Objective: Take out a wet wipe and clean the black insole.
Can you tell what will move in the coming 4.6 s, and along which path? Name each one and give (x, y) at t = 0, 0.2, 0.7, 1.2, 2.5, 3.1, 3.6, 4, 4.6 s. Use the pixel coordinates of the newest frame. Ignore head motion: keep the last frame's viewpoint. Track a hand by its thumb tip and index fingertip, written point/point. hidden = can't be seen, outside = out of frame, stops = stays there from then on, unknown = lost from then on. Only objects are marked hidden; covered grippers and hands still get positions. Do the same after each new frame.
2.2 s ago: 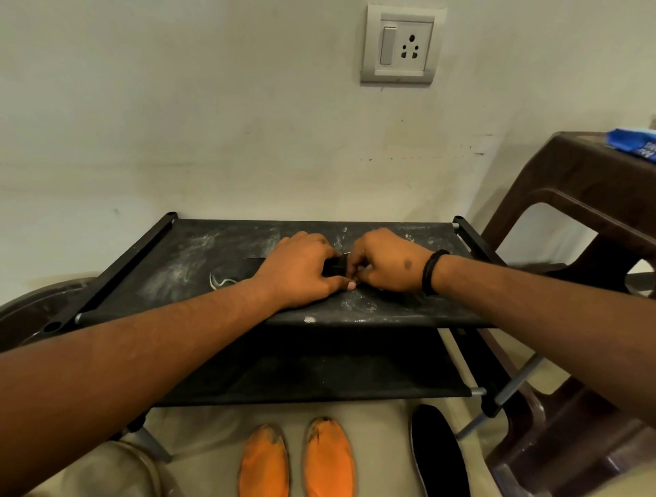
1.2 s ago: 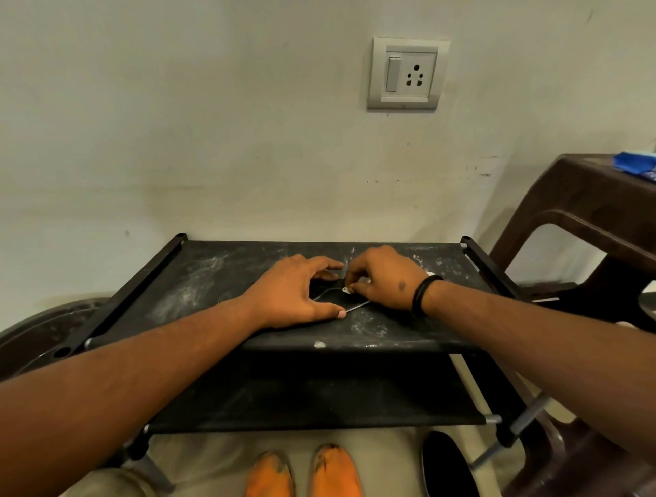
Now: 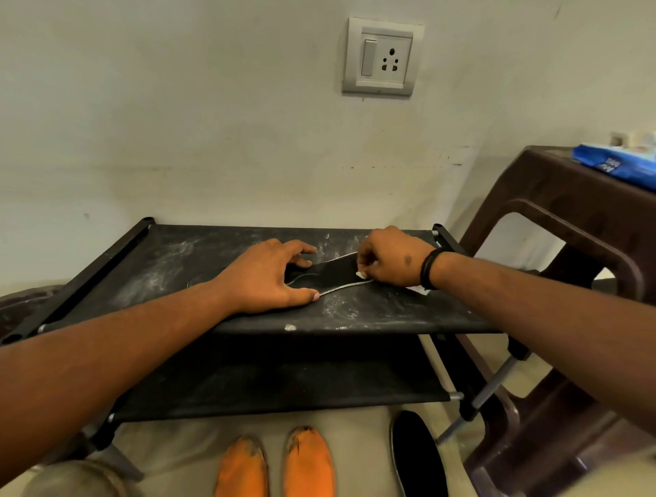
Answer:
white wet wipe: (406, 285) (403, 280) (405, 279) (390, 280) (410, 274) (411, 284) (370, 286) (349, 298) (335, 285)
left hand: (318, 290)/(318, 244) (317, 290)/(318, 244) (318, 292)/(317, 246) (318, 292)/(317, 245) (318, 290)/(316, 245) (318, 289)/(316, 243) (318, 291)/(316, 244) (317, 295)/(315, 245) (320, 296)/(299, 275)
right hand: (365, 267)/(364, 272) (367, 253)/(364, 256) (357, 253)/(352, 256) (333, 258)/(328, 258) (362, 243)/(360, 243) (361, 262)/(363, 264) (340, 268)/(342, 270) (319, 280)/(320, 283) (314, 266)/(310, 269)

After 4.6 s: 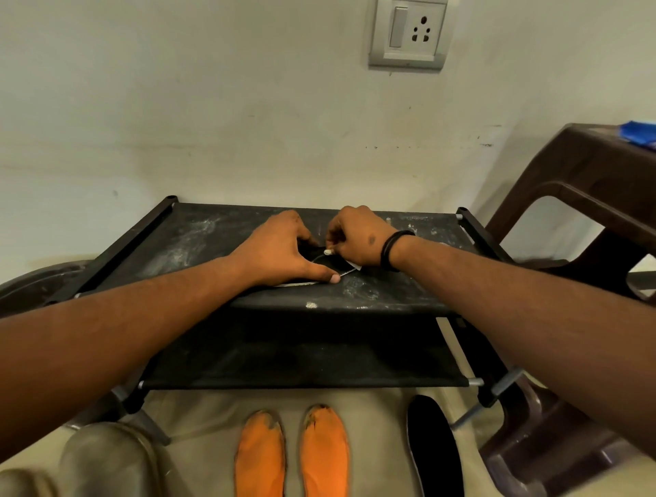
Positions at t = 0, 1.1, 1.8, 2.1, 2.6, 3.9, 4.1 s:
white wet wipe: (356, 266) (417, 242) (346, 265) (339, 260) (331, 256) (418, 267) (411, 233)
left hand: (341, 276)/(320, 255) (342, 274)/(309, 261) (326, 281)/(324, 246) (326, 280)/(325, 250) (327, 280)/(323, 250) (330, 278)/(325, 252) (335, 280)/(313, 264)
right hand: (335, 247)/(331, 250) (335, 244)/(326, 246) (351, 259)/(343, 265) (343, 254)/(337, 257) (337, 247)/(332, 249) (363, 239)/(358, 242) (328, 245)/(321, 245)

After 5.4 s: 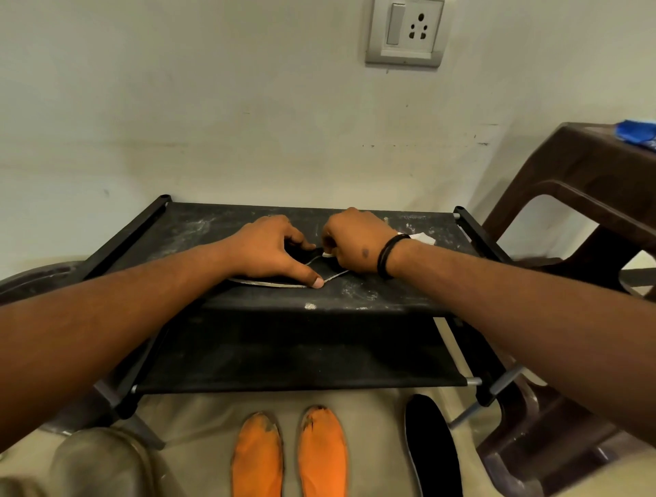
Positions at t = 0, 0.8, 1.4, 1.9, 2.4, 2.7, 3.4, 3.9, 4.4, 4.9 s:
white wet wipe: (418, 239) (411, 255) (559, 225) (434, 287) (437, 291) (437, 290) (440, 294) (436, 290) (429, 290) (430, 286)
left hand: (327, 283)/(317, 252) (357, 266)/(338, 243) stops
right hand: (335, 251)/(330, 252) (395, 231)/(393, 233) (521, 191)/(520, 198) (388, 226)/(379, 228) (386, 242)/(384, 244) (384, 236)/(384, 240) (378, 247)/(370, 249) (381, 240)/(373, 242) (366, 241)/(356, 241) (383, 241)/(366, 246)

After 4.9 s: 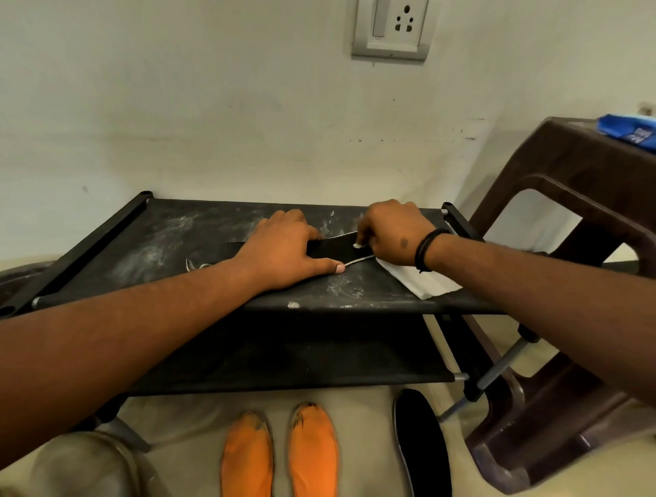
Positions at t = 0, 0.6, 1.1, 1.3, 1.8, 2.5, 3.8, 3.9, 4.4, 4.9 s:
black insole with white edge: (291, 254) (290, 254) (300, 255) (301, 255) (303, 253) (305, 228) (317, 231) (315, 226) (311, 253) (312, 255)
white wet wipe: (417, 281) (420, 283) (420, 293) (414, 288) (398, 279) (427, 226) (426, 338) (425, 327) (409, 315) (395, 305)
left hand: (343, 263)/(328, 237) (343, 263)/(328, 236) (332, 269)/(322, 240) (329, 271)/(323, 241) (335, 272)/(310, 255) (348, 164)/(339, 171) (244, 233)/(239, 226) (247, 237)/(240, 234) (301, 261)/(295, 244) (317, 278)/(302, 255)
right hand: (370, 236)/(354, 242) (372, 241)/(357, 248) (352, 251)/(338, 261) (348, 245)/(334, 253) (336, 232)/(323, 237) (406, 174)/(393, 173) (404, 282)/(390, 279) (401, 265)/(387, 264) (363, 241)/(351, 241) (335, 243)/(325, 245)

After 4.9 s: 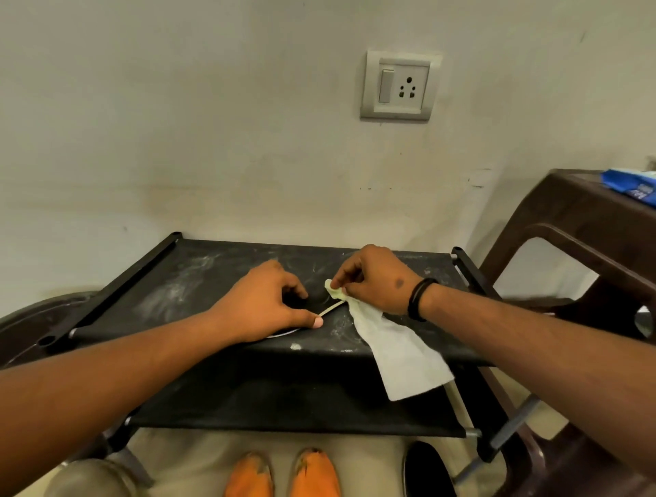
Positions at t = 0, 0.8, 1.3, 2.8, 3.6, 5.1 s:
left hand: (321, 320)/(309, 296) (320, 318)/(288, 310) stops
right hand: (340, 286)/(332, 287) (334, 304)/(317, 309) (345, 298)/(326, 296) (347, 295)/(320, 292) (344, 301)/(318, 299) (352, 297)/(334, 297)

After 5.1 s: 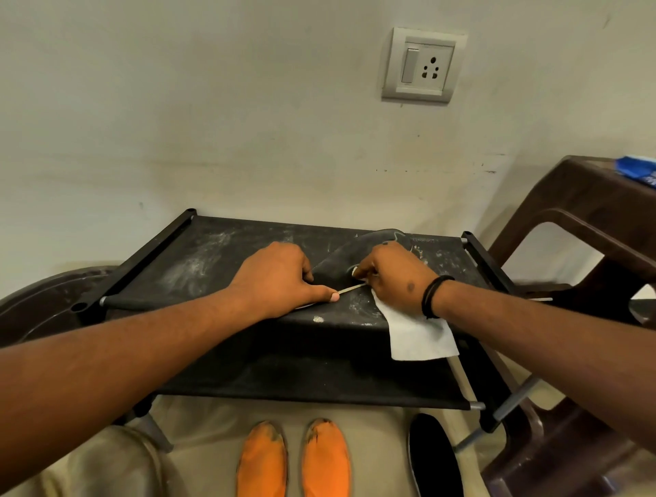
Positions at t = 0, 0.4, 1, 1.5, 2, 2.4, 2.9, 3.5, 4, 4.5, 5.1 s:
white wet wipe: (414, 332) (413, 339) (406, 332) (405, 328) (397, 319) (396, 318) (395, 310) (393, 310) (391, 305) (377, 300) (389, 276)
left hand: (340, 293)/(310, 289) (339, 293)/(308, 292) (338, 294)/(303, 291) (335, 291)/(298, 294) (337, 292)/(293, 295) (334, 290)/(293, 294) (336, 291)/(291, 292) (334, 292)/(286, 291) stops
right hand: (369, 275)/(351, 275) (349, 282)/(327, 282) (337, 285)/(315, 280) (331, 290)/(315, 280) (331, 287)/(316, 269) (323, 292)/(308, 280) (335, 281)/(320, 269) (327, 283)/(315, 272) (342, 263)/(331, 264) (339, 256)/(332, 259) (323, 272)/(312, 272)

